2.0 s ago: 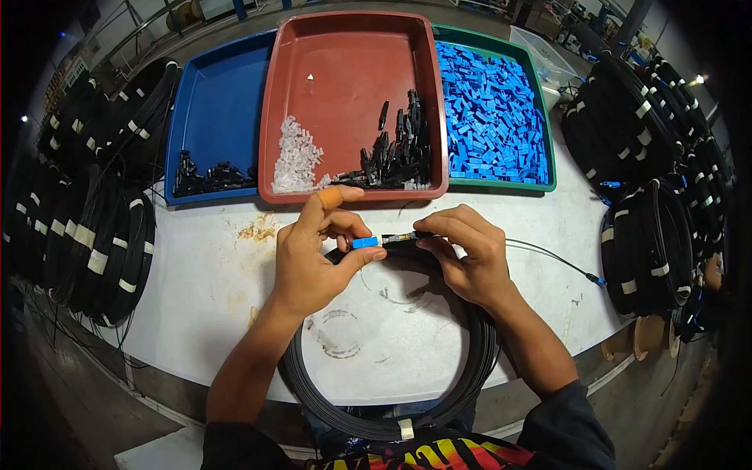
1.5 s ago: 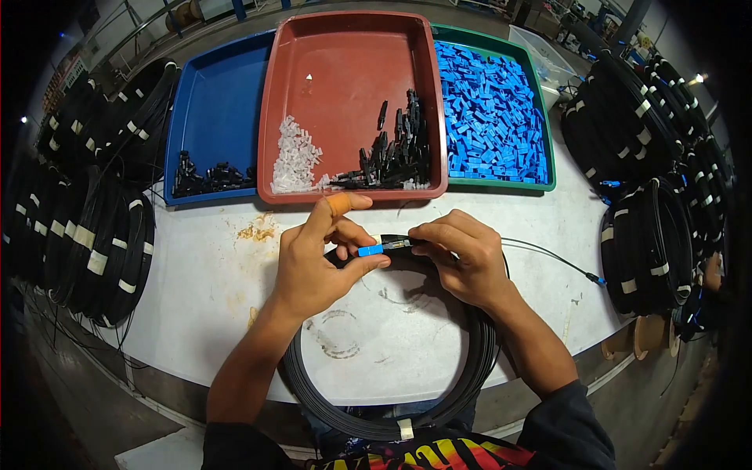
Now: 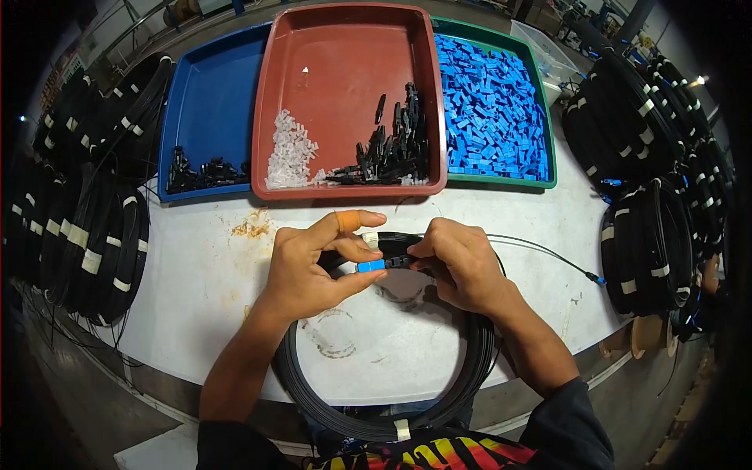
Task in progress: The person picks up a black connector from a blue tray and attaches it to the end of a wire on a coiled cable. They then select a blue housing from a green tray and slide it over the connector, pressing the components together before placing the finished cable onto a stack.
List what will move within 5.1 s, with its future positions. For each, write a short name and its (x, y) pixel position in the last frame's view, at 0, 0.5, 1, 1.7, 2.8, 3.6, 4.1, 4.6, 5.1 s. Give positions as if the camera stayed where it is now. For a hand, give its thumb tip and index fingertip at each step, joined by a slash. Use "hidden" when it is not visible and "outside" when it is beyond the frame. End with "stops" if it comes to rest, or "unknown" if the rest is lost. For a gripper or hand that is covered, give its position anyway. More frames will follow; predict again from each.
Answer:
left hand: (378, 270)/(377, 218) (380, 276)/(384, 218) (383, 269)/(388, 216) (381, 270)/(386, 232) (388, 278)/(385, 275) (391, 282)/(385, 279) (393, 283)/(390, 281) (389, 283)/(392, 277) (389, 281)/(390, 273)
right hand: (426, 264)/(421, 254) (426, 265)/(424, 255) (417, 258)/(417, 250) (418, 256)/(410, 244) (413, 273)/(406, 261) (412, 274)/(406, 261) (414, 276)/(416, 270) (422, 278)/(416, 271) (415, 276)/(413, 268)

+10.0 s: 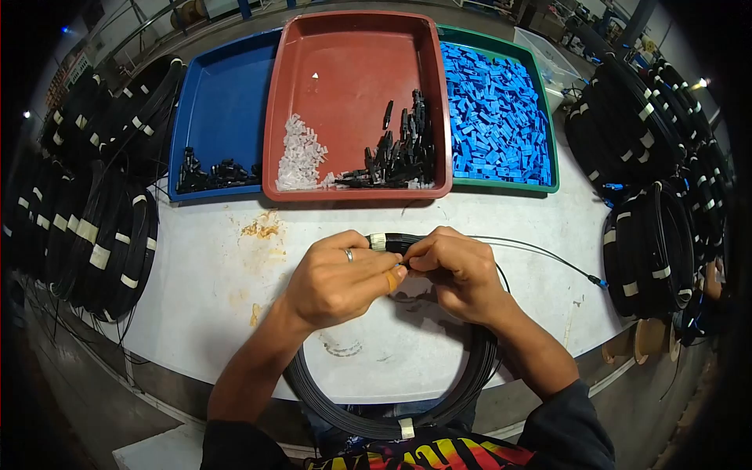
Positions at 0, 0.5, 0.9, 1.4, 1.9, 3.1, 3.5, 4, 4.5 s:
left hand: (400, 271)/(395, 275) (403, 279)/(392, 281) (400, 276)/(388, 276) (402, 277)/(399, 277) (401, 280)/(396, 275) (397, 270)/(387, 259) (403, 279)/(392, 277) (399, 272)/(391, 262) (397, 275)/(389, 279)

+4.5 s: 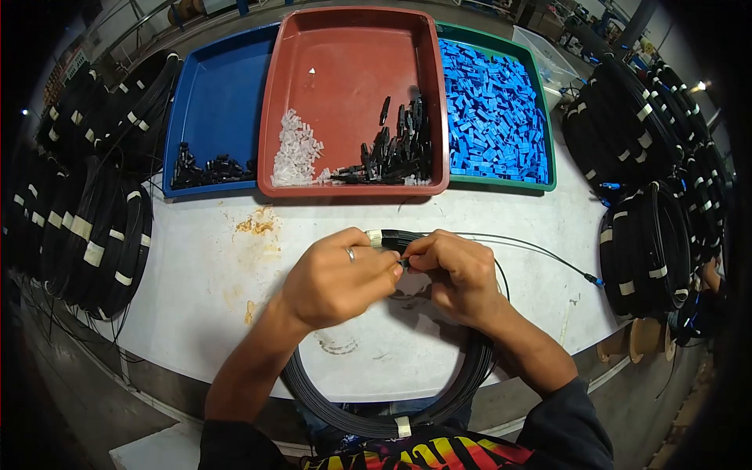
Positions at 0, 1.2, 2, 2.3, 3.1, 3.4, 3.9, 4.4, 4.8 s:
left hand: (394, 272)/(386, 277) (393, 274)/(382, 269) (390, 267)/(380, 265) (396, 272)/(388, 271) (393, 279)/(390, 271) (392, 271)/(388, 274) (338, 233)/(333, 224) (267, 400)/(251, 378) (354, 439)/(297, 393)
right hand: (429, 272)/(420, 260) (420, 269)/(421, 264) (418, 271)/(418, 264) (426, 278)/(422, 267) (427, 272)/(419, 266) (427, 272)/(421, 266) (417, 261)/(429, 202) (418, 271)/(424, 204) (418, 268)/(395, 216)

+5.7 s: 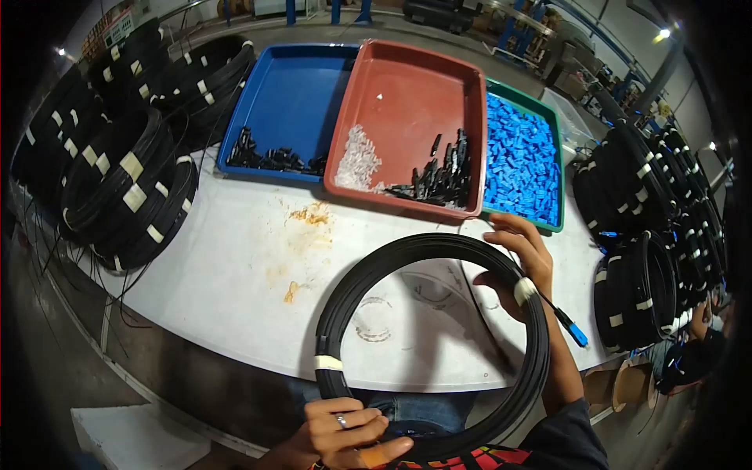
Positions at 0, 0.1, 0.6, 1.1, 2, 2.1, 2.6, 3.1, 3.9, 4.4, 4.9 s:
black cable coil with blue connectors: (431, 347) (428, 341) (423, 332) (424, 339) (446, 337) (445, 337) (437, 343) (443, 337) (472, 341) (508, 336) (692, 300)
blue connector housing: (477, 360) (490, 378) hidden hidden (316, 197) (320, 187) (312, 188) (294, 337) hidden hidden hidden
left hand: (397, 434)/(407, 435) (399, 428)/(418, 431) (396, 418)/(429, 431) (377, 376)/(346, 342) (354, 359)/(345, 319) (356, 358)/(342, 315) (452, 294)/(471, 239) (385, 304)/(389, 239) (368, 371)/(345, 319) (407, 360)/(389, 304) (657, 257)/(673, 224)
right hand: (468, 278)/(483, 235) (474, 281)/(492, 235) (506, 255)/(501, 243) (454, 299)/(472, 238) (491, 310)/(494, 269) (491, 311)/(493, 270) (485, 302)/(491, 256) (486, 299)/(494, 274) (485, 375)/(519, 335) (515, 374)/(543, 329) (681, 353)/(706, 334)

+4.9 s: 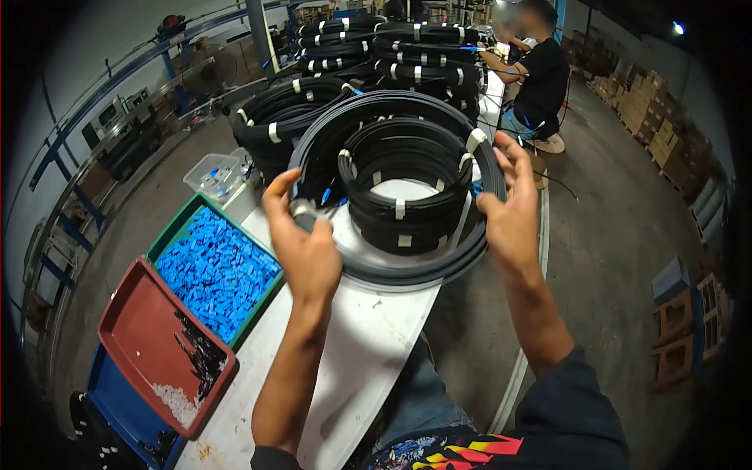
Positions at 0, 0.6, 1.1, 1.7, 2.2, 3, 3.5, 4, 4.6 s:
black cable coil with blue connectors: (397, 190) (407, 152) (405, 149) (406, 154) stops
black taped cable coil with bare ends: hidden hidden hidden hidden hidden hidden hidden outside (314, 457)
left hand: (319, 222)/(296, 172) (349, 158)/(344, 130) (350, 151)/(334, 139) (339, 151)/(337, 141) (303, 206)/(302, 187) unknown
right hand: (482, 199)/(491, 136) (459, 162)/(468, 125) (478, 133)/(482, 129) (467, 151)/(468, 128) (497, 203)/(492, 185) outside outside outside (319, 412)/(265, 393)

